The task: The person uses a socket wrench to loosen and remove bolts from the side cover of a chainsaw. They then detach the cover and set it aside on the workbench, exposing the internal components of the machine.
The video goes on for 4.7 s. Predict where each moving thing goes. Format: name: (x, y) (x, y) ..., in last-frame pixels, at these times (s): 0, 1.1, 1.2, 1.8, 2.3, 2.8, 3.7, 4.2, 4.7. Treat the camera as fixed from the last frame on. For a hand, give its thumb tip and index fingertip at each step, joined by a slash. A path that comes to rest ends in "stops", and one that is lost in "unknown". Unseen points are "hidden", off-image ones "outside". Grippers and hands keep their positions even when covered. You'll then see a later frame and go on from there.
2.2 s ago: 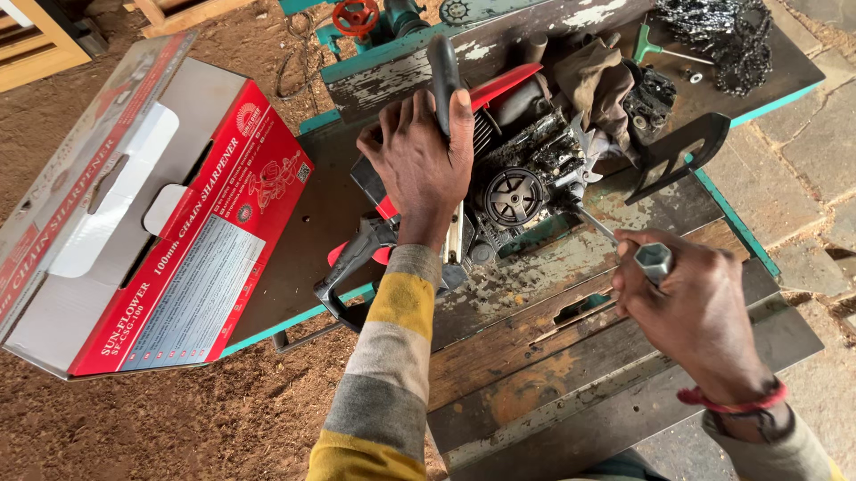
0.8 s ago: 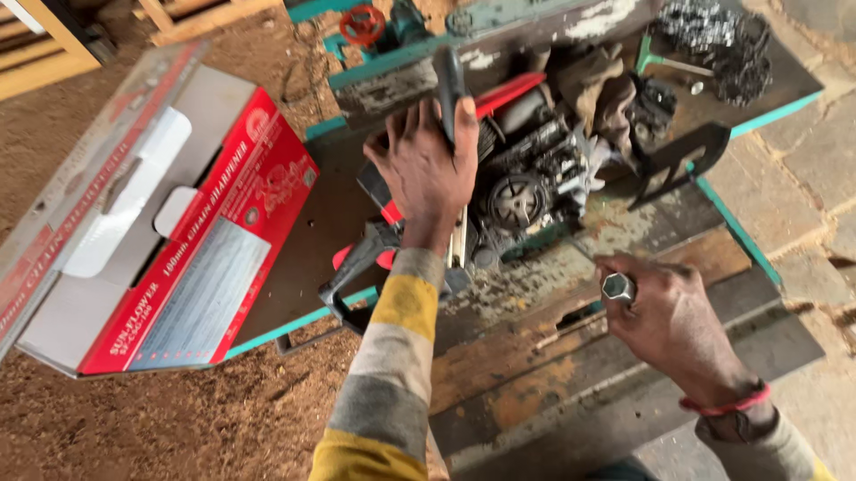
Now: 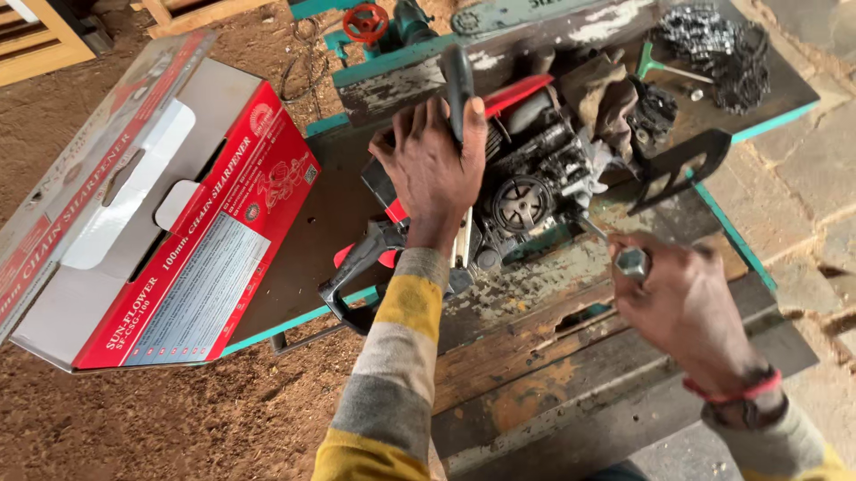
red and black chainsaw body: (481, 192) (480, 192) (479, 191) (478, 193) (484, 196) (483, 193) (447, 182) (459, 182) (469, 182)
steel socket wrench with screwdriver blade: (613, 244) (614, 232) (605, 228) (620, 255) (609, 270) (639, 260) (659, 269) (654, 215) (663, 185)
left hand: (476, 101)/(453, 121) (477, 100)/(453, 124) (476, 98)/(453, 124) (474, 101)/(453, 123) (476, 105)/(456, 125) (472, 103)/(443, 114) (425, 104)/(392, 132) (434, 110)/(405, 128) (443, 114)/(420, 118)
right hand: (632, 257)/(618, 248) (627, 243)/(620, 227) (620, 242)/(612, 229) (615, 254)/(606, 255) (613, 277)/(598, 257) (643, 273)/(628, 256) (671, 273)/(638, 273) (665, 220)/(653, 212) (668, 185)/(650, 182)

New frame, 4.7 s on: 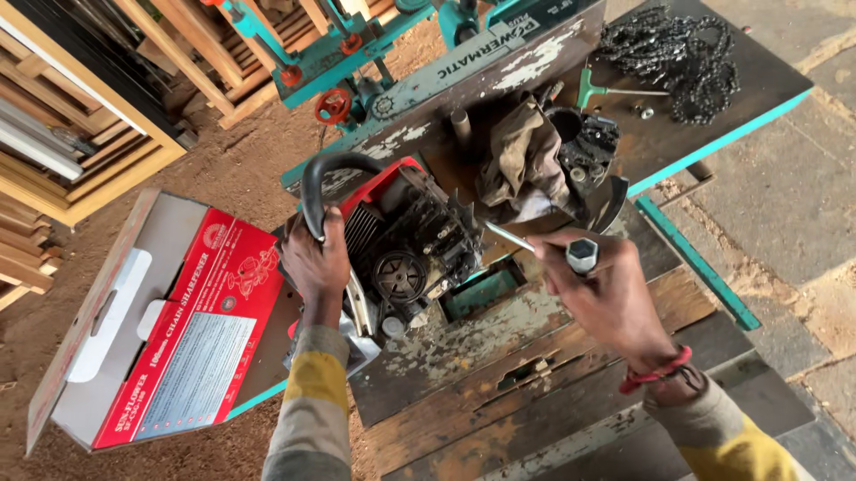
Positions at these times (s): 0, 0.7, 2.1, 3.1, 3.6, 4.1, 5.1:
steel socket wrench with screwdriver blade: (540, 250) (517, 255) (526, 273) (525, 262) (501, 226) (524, 239) (544, 282)
left hand: (333, 209)/(326, 210) (331, 215)/(325, 213) (334, 223)/(332, 212) (341, 226)/(336, 214) (345, 232)/(339, 215) (344, 230)/(334, 213) (339, 221)/(331, 209)
right hand: (542, 251)/(529, 247) (529, 268)/(516, 245) (529, 277)/(517, 255) (535, 272)/(523, 248) (513, 235)/(496, 222) (532, 247)/(517, 235) (544, 283)/(531, 279)

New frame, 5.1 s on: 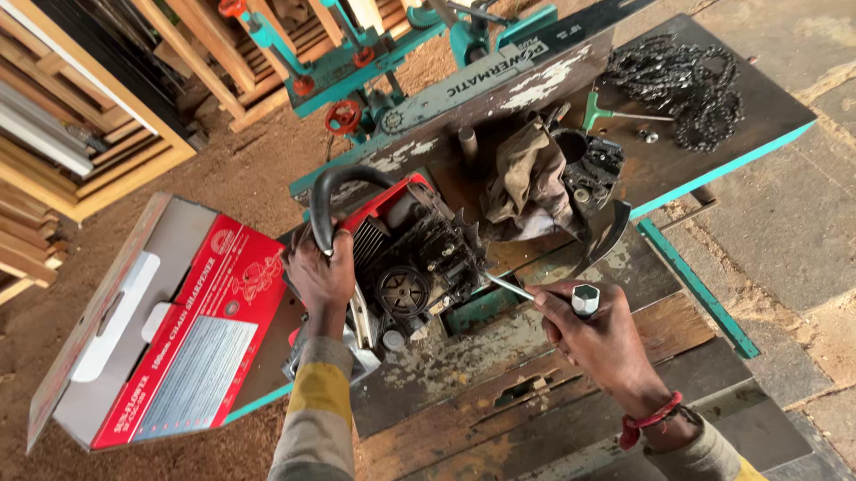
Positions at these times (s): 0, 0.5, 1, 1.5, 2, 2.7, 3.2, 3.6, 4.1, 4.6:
steel socket wrench with screwdriver blade: (542, 299) (528, 307) (524, 313) (533, 321) (533, 291) (537, 230) (530, 229) (509, 247) (513, 257) (508, 259)
right hand: (541, 300)/(529, 295) (543, 323)/(526, 305) (538, 330)/(520, 303) (553, 329)/(535, 303) (546, 297)/(533, 285) (570, 230)/(539, 212) (547, 216)/(526, 217) (521, 253)/(525, 243) (522, 260)/(521, 247) (507, 257)/(504, 251)

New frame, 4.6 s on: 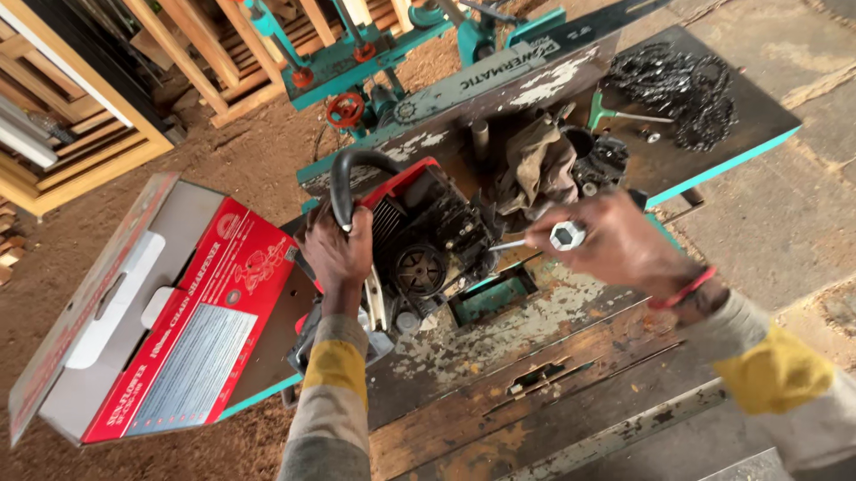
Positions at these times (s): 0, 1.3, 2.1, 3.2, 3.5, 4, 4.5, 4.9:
steel socket wrench with screwdriver blade: (535, 240) (542, 302) (528, 299) (498, 289) (502, 297) (485, 300) (503, 290) (567, 221)
left hand: (360, 212)/(355, 203) (359, 210)/(357, 206) (359, 204)/(354, 206) (355, 210)/(352, 208) (358, 211)/(355, 222) stops
right hand: (535, 238)/(531, 234) (549, 312)/(539, 294) (538, 301)/(518, 287) (505, 299)/(502, 289) (512, 307)/(505, 302) (494, 315)/(490, 289) (507, 294)/(503, 295) (584, 218)/(584, 234)

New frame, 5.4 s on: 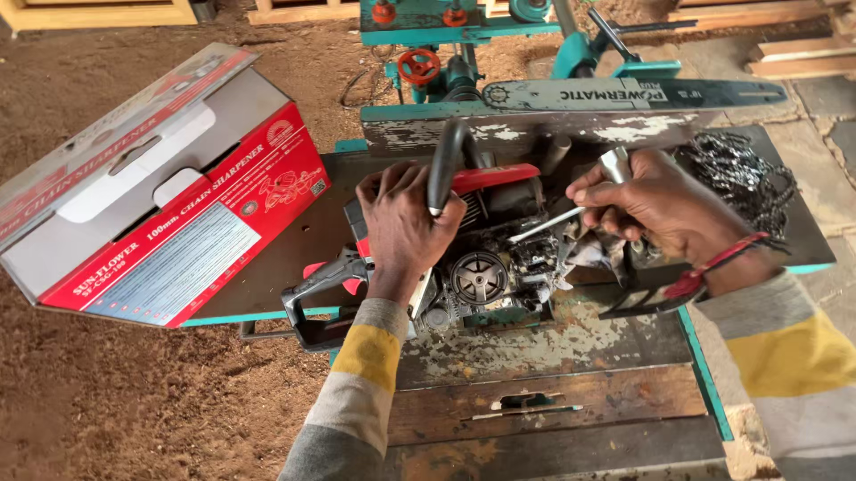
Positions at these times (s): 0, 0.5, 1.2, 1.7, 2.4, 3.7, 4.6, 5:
steel socket wrench with screwdriver blade: (578, 210) (594, 208) (602, 240) (628, 264) (611, 267) (555, 278) (606, 271) (556, 278)
right hand: (586, 195)/(584, 199) (605, 216)/(585, 208) (621, 237)/(609, 243) (641, 270)/(634, 251) (628, 263)/(613, 249) (564, 280)/(559, 261) (608, 289)/(605, 269) (565, 280)/(559, 274)

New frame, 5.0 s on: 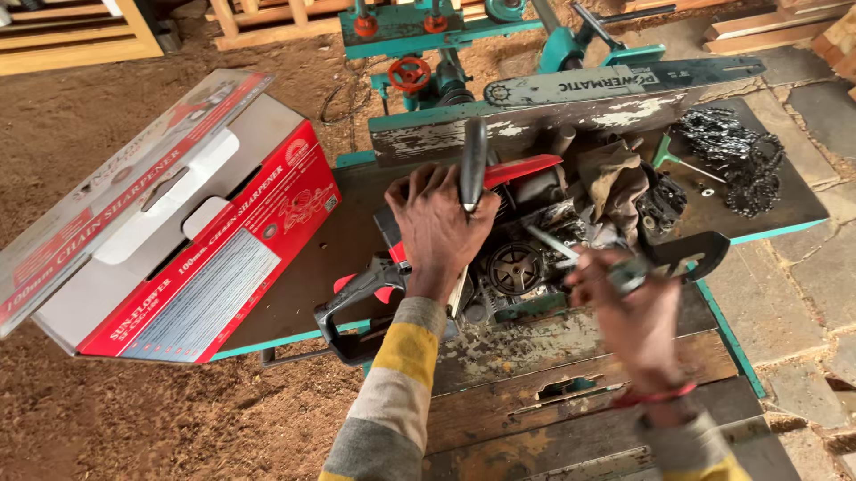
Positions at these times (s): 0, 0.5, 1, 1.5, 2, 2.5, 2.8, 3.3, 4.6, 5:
steel socket wrench with screwdriver blade: (580, 259) (608, 222) (580, 210) (602, 210) (559, 222) (614, 200) (588, 201) (569, 203) (516, 200) (543, 277)
left hand: (492, 193)/(467, 183) (491, 190)/(465, 186) (490, 185)/(470, 186) (499, 178)/(471, 183) (497, 177)/(472, 187) (495, 176)/(469, 182) (490, 180)/(465, 189) (494, 178)/(466, 184) (491, 173)/(471, 177) (485, 176)/(465, 177)
right hand: (590, 260)/(582, 255) (613, 226)/(608, 213) (581, 217)/(576, 210) (600, 197)/(599, 196) (565, 213)/(566, 213) (628, 184)/(639, 192) (586, 193)/(586, 184) (573, 192)/(580, 182) (539, 190)/(511, 199) (545, 280)/(529, 255)

